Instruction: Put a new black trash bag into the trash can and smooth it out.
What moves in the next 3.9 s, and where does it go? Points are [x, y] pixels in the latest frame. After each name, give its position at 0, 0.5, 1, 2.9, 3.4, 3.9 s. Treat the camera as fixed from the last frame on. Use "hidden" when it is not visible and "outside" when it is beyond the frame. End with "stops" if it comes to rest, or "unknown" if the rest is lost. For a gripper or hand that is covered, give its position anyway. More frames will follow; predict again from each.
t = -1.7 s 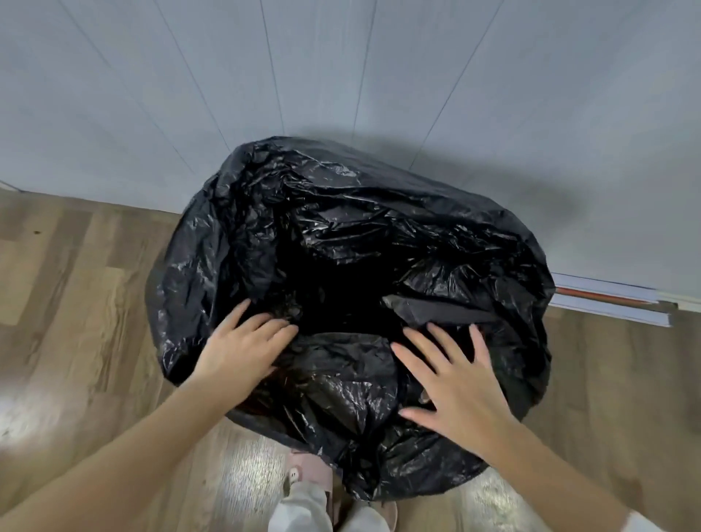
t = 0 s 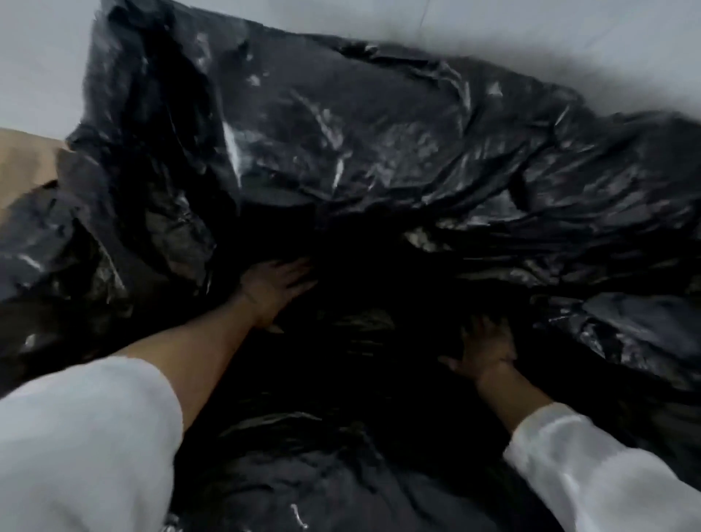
black trash bag: [361, 296] [361, 295] [360, 294] hidden hidden [388, 321]

